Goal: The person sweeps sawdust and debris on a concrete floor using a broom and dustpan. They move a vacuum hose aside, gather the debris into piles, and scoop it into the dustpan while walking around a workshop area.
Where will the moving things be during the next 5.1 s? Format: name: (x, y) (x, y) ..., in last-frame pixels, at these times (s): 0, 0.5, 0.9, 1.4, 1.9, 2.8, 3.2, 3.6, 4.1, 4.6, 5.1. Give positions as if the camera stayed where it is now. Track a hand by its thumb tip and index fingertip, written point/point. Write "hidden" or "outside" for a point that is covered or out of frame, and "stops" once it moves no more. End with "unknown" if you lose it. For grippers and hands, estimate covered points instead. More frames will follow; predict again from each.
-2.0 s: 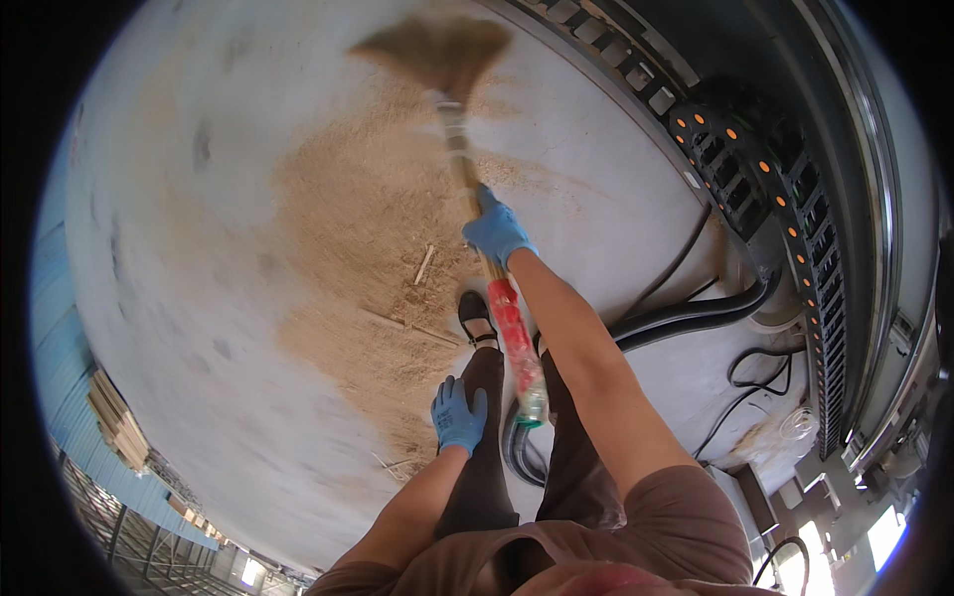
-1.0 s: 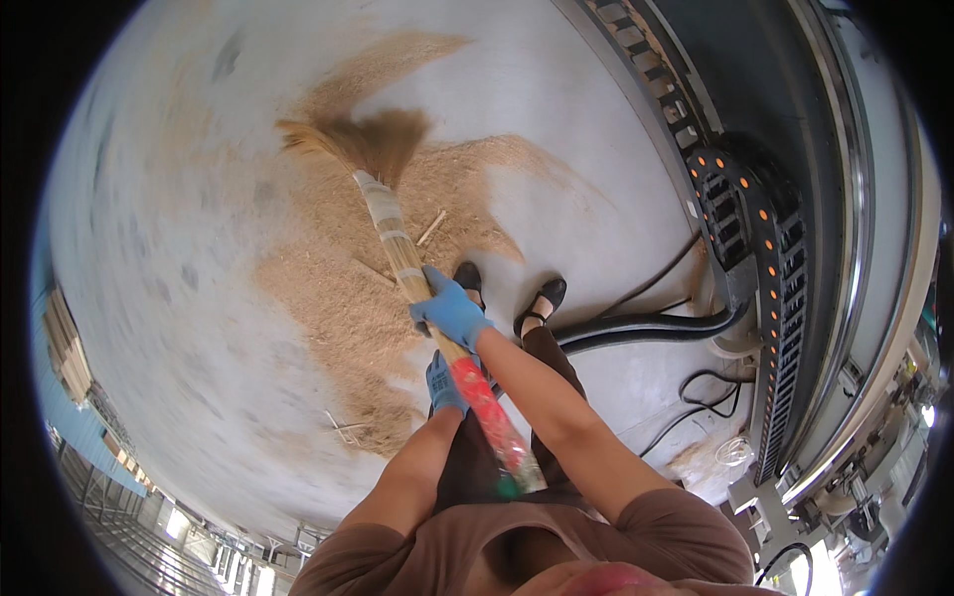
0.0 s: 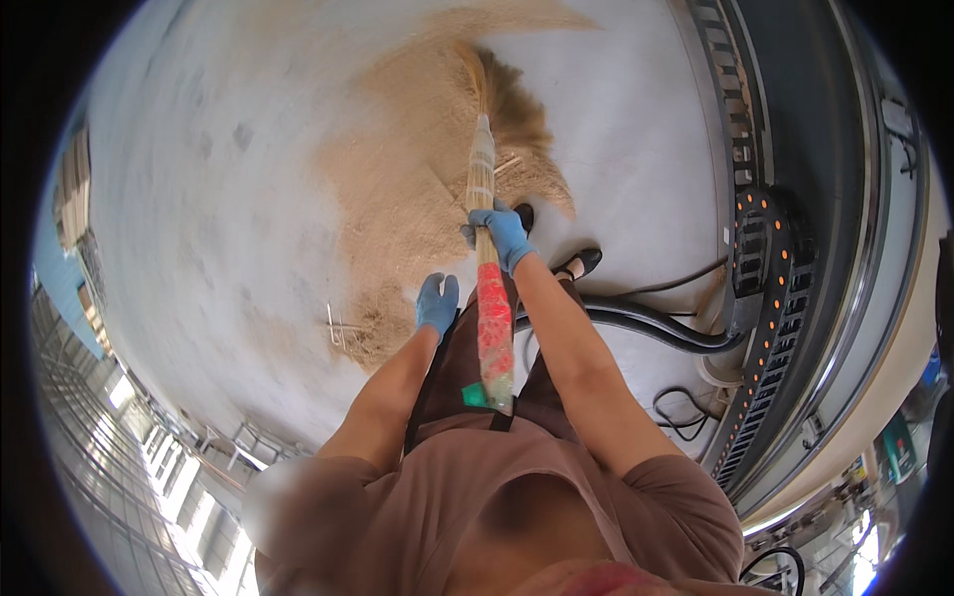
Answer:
straw broom with red-wrapped handle: (480, 186) (546, 233) (474, 284) (472, 306) (579, 301) (448, 255) (677, 139) (668, 48) outside outside outside
left hand: (452, 279)/(441, 278) (502, 296)/(508, 301) (523, 289)/(544, 287) (517, 310)/(531, 304) (394, 358)/(406, 354) (413, 321)/(423, 324) (457, 248)/(465, 251) (420, 225)/(427, 236) (414, 124)/(425, 134) (448, 71)/(456, 85) (551, 51)/(558, 62)
right hand: (475, 218)/(478, 204) (559, 269)/(550, 248) (527, 332)/(514, 315) (539, 436)/(541, 390) (566, 333)/(567, 334) (506, 345)/(499, 309) (671, 234)/(671, 210) (629, 24)/(631, 26) (506, 29)/(510, 29) outside outside

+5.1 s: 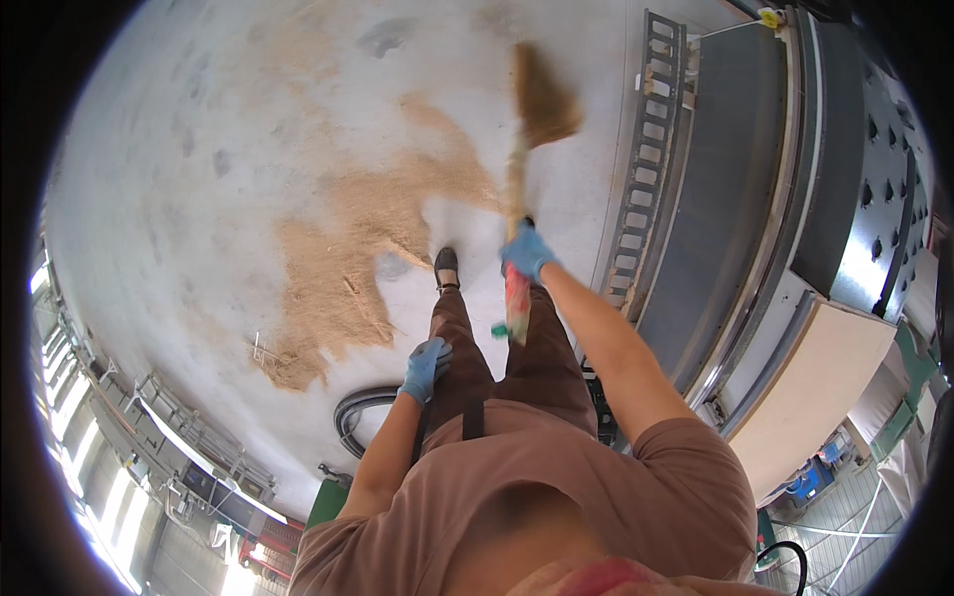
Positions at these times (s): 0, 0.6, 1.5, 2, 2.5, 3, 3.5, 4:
straw broom with red-wrapped handle: (516, 179) (575, 192) (510, 305) (440, 264) (377, 286) (375, 329) (305, 362) (254, 407)
left hand: (436, 342)/(441, 341) (424, 348)/(430, 345) (388, 357)/(396, 359) (387, 378)/(390, 383) (391, 381)/(398, 376) (438, 429)/(446, 425) (442, 473)/(452, 464) (324, 480)/(328, 475)
right hand: (503, 251)/(510, 234) (582, 272)/(592, 241) (513, 404)/(531, 369) (419, 297)/(421, 296) (435, 341)/(431, 327) (444, 361)/(439, 346) (325, 368)/(337, 367) (266, 412)/(272, 407)

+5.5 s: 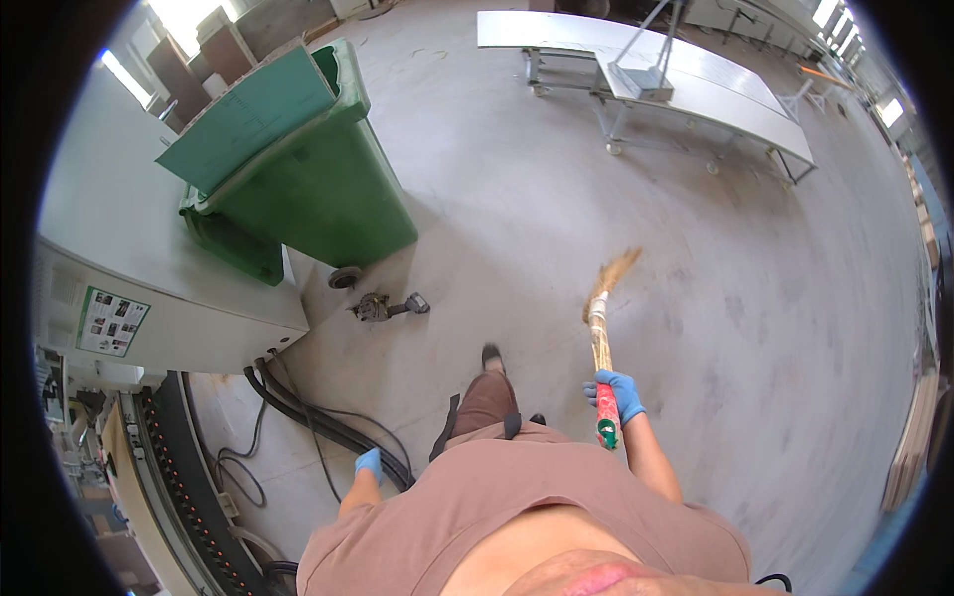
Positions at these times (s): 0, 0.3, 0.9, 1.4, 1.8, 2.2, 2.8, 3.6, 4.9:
straw broom with red-wrapped handle: (599, 335) (547, 194) (464, 64) (411, 41) (410, 24) (398, 14) outside outside outside
left hand: (376, 443)/(379, 450) (412, 289)/(415, 297) (416, 187)/(419, 197) (386, 96)/(386, 105) (349, 83)/(352, 88) (337, 97)/(343, 105) (329, 25)/(330, 29) (368, 3)/(367, 5) (398, 2)/(403, 7)
right hand: (599, 374)/(593, 376) (560, 220)/(557, 228) (488, 70)/(487, 78) (430, 38)/(431, 45) (414, 25)/(416, 31) (398, 15)/(399, 22) outside/(393, 1) outside outside/(386, 4)

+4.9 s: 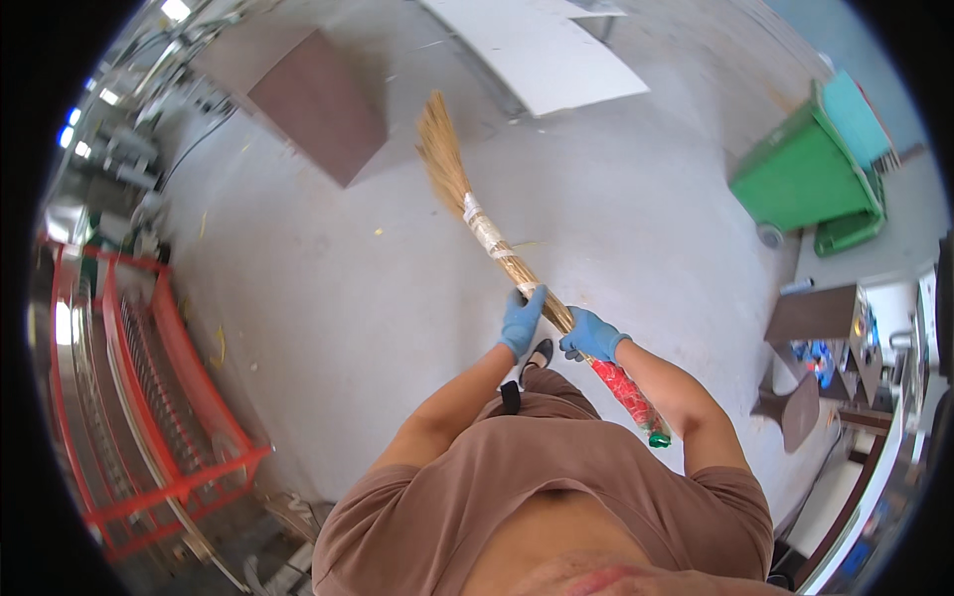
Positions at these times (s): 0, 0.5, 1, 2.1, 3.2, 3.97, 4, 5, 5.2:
straw broom with red-wrapped handle: (502, 253) (621, 224) (686, 152) (660, 8) outside outside outside outside (683, 1)
left hand: (539, 289)/(529, 287) (395, 274)/(388, 278) (572, 40)/(561, 43) outside outside outside outside outside outside
right hand: (563, 345)/(559, 323) (618, 291)/(621, 290) (675, 184)/(674, 186) (679, 18)/(679, 21) outside outside outside (673, 4)/(672, 8) (699, 7)/(700, 10)

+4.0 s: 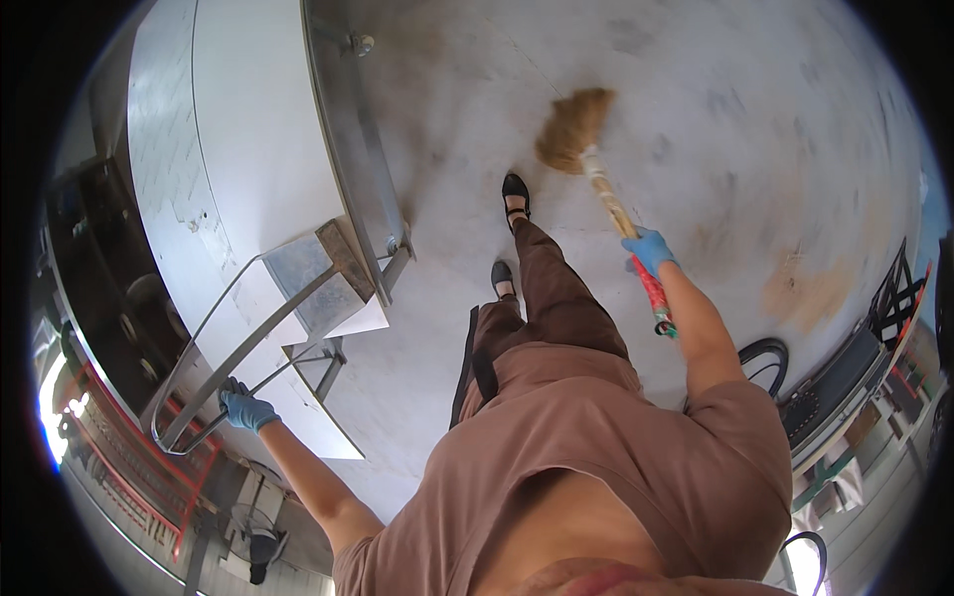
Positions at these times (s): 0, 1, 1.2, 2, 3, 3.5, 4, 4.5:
straw broom with red-wrapped handle: (604, 189) (573, 267) (680, 251) (744, 189) (828, 266) (834, 167) (820, 154) (849, 233)
long-handled metal dustpan: (317, 279) (390, 297) (449, 286) (598, 221) (727, 143) (743, 148) (735, 115) (740, 117)
left hand: (222, 390)/(220, 380) (267, 419)/(252, 400) (332, 412)/(321, 396) (598, 218)/(576, 206) (784, 121)/(768, 110) (788, 114)/(776, 110) (778, 96)/(766, 93) (778, 103)/(771, 99)
right hand: (623, 244)/(624, 228) (606, 308)/(606, 300) (693, 294)/(693, 288) (742, 234)/(734, 229) (824, 295)/(821, 292) (832, 200)/(826, 193) (826, 189)/(821, 186) (851, 264)/(847, 261)

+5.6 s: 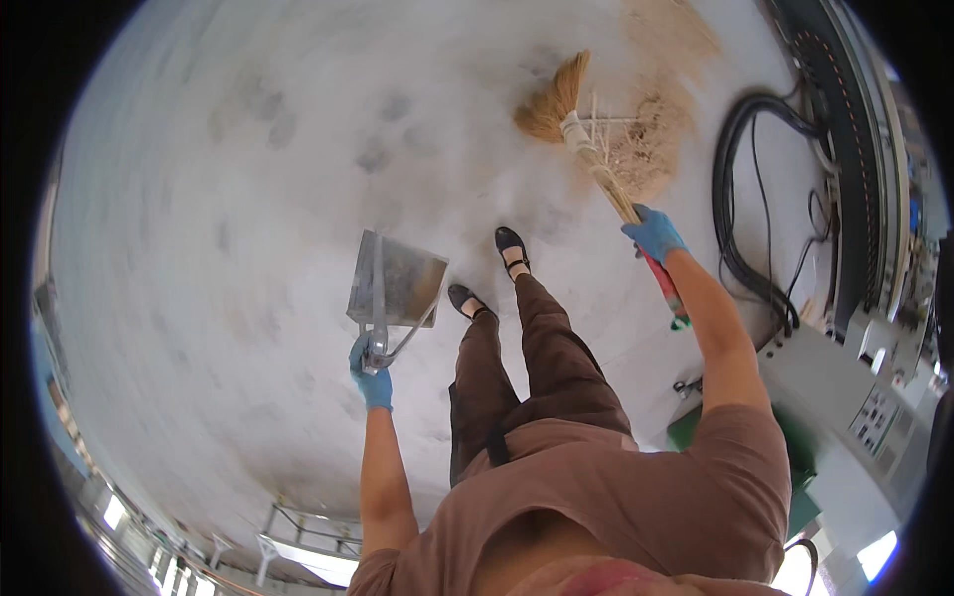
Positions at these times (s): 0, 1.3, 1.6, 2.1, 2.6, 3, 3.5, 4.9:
straw broom with red-wrapped handle: (595, 164) (698, 361) (703, 344) (730, 312) (748, 299) (758, 289) (776, 209) (776, 39)
long-handled metal dustpan: (396, 283) (661, 275) (654, 255) (699, 256) (709, 257) (729, 216) (736, 147) (731, 38)
left hand: (372, 348)/(370, 336) (654, 271)/(653, 267) (642, 260)/(637, 254) (692, 275)/(681, 267) (702, 258)/(691, 257) (726, 201)/(712, 196) (735, 125)/(727, 128) (719, 12)/(713, 17)
right hand: (631, 233)/(631, 216) (684, 429)/(680, 428) (689, 416)/(685, 415) (731, 382)/(727, 383) (748, 360)/(743, 361) (760, 349)/(755, 352) (792, 273)/(787, 277) (791, 66)/(789, 68)

